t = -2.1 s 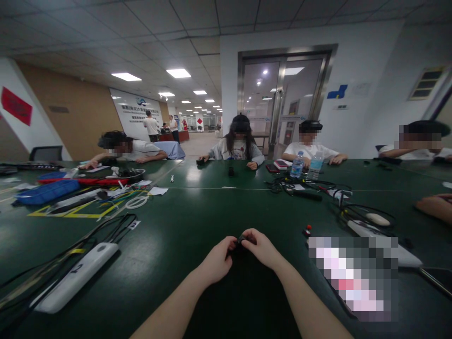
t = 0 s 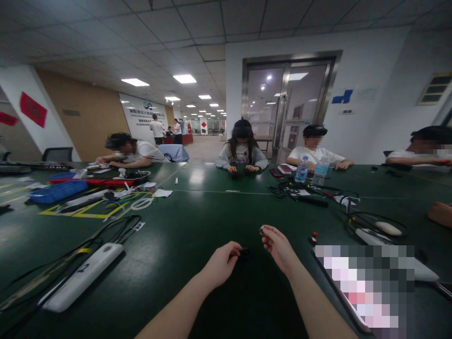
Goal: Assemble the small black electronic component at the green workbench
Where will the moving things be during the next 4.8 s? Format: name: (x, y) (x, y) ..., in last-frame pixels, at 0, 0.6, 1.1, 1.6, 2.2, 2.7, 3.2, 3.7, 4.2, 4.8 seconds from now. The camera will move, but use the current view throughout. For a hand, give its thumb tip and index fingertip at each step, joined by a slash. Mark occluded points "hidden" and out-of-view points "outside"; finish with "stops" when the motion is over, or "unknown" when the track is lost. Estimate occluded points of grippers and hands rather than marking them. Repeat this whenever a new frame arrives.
small black electronic component: (244, 253) (243, 252) (243, 246) (245, 249) (238, 252) (175, 243) (156, 247) stops
tiny round metal piece: (261, 230) (257, 232) (246, 242) (245, 244) (237, 247) hidden hidden hidden hidden hidden
left hand: (237, 258)/(243, 251) (239, 252)/(242, 246) (242, 247)/(243, 243) (245, 249)/(247, 248) (237, 249)/(238, 251) (174, 242)/(174, 246) (151, 244)/(146, 249) (150, 247)/(152, 242) (151, 247)/(153, 244) (145, 249)/(149, 246)
right hand: (263, 229)/(262, 228) (259, 230)/(255, 232) (249, 243)/(247, 238) (247, 246)/(245, 242) (257, 234)/(253, 236) stops

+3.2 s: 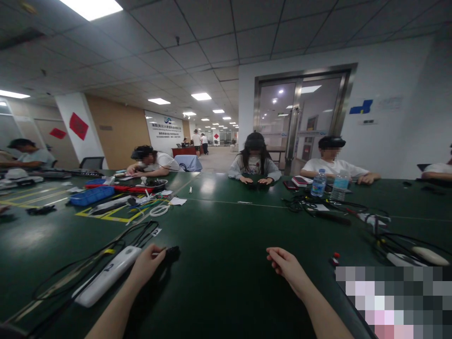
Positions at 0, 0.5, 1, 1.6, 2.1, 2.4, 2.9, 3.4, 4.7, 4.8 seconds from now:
left hand: (167, 250)/(162, 255) (167, 253)/(167, 249) (167, 253)/(168, 250) (161, 255)/(165, 253) stops

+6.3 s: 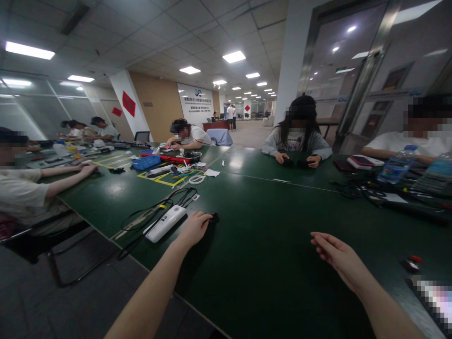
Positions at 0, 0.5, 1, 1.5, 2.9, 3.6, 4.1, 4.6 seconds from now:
small black electronic component: (214, 218) (213, 217) (212, 214) (211, 214) (217, 227) (220, 225) stops

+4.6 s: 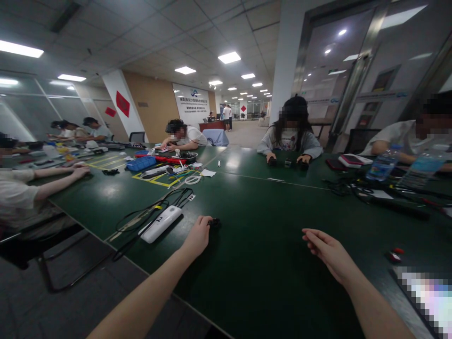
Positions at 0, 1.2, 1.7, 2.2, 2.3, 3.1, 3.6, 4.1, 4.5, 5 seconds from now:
small black electronic component: (215, 223) (212, 222) (220, 222) (228, 222) (246, 227) (290, 239) stops
right hand: (307, 233)/(303, 231) (307, 233)/(302, 231) (307, 233)/(302, 232) (311, 234)/(305, 233) (311, 233)/(305, 232) (305, 247)/(296, 234) (296, 251)/(290, 239) (293, 249)/(289, 240) (317, 235)/(314, 230) (320, 235)/(318, 230)

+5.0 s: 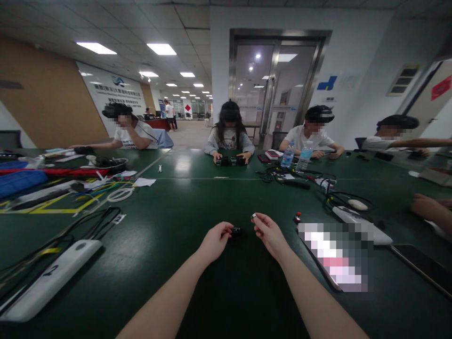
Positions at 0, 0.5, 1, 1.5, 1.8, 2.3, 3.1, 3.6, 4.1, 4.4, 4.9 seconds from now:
small black electronic component: (236, 232) (236, 231) (239, 230) (237, 230) (236, 231) (168, 227) (158, 231) (158, 231) (157, 230) (146, 230) (147, 230)
tiny round metal piece: (253, 217) (246, 221) (240, 228) (238, 228) (236, 229) hidden hidden hidden hidden hidden hidden
left hand: (227, 235)/(234, 229) (229, 231)/(234, 227) (235, 231)/(236, 225) (234, 231)/(236, 231) (232, 233)/(234, 233) (164, 229)/(166, 229) (155, 235)/(154, 236) (153, 236)/(154, 236) (153, 235)/(151, 237) (143, 235)/(143, 233) (142, 232)/(144, 233)
right hand: (254, 219)/(253, 215) (248, 225)/(247, 219) (241, 233)/(239, 225) (244, 228)/(241, 222) (250, 223)/(245, 220) stops

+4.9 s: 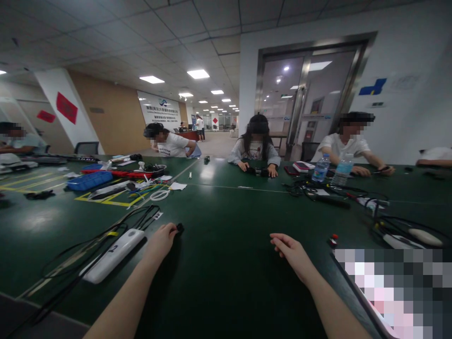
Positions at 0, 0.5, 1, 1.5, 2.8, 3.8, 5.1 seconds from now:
small black electronic component: (179, 229) (179, 229) (178, 229) (173, 232) (259, 249) stops
left hand: (176, 230)/(177, 231) (176, 230)/(176, 233) (176, 232)/(176, 232) (163, 237)/(167, 220) (246, 255)/(250, 228) (252, 259)/(254, 231) (250, 250)/(254, 236)
right hand: (276, 240)/(270, 236) (276, 240)/(270, 236) (275, 240)/(270, 236) (276, 240)/(270, 236) (269, 255)/(262, 241) (260, 258)/(256, 250) (261, 250)/(259, 247)

